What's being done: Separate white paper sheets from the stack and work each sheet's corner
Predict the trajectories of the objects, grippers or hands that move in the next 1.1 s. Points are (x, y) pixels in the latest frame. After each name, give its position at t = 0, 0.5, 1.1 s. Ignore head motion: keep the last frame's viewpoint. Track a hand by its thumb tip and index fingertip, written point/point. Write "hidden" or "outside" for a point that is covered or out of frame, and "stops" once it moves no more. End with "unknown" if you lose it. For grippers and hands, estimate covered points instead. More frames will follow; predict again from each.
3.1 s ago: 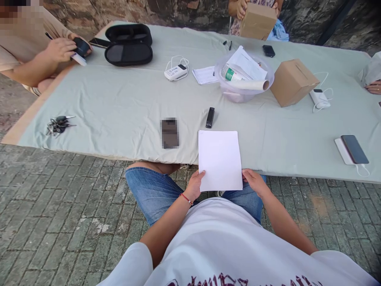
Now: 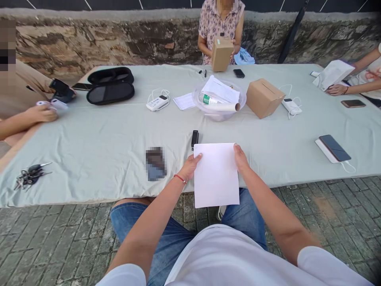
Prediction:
stack of white paper sheets: (216, 175) (219, 176) (221, 181)
right hand: (232, 146)/(227, 147) (232, 152)/(231, 153) (212, 149)/(207, 147)

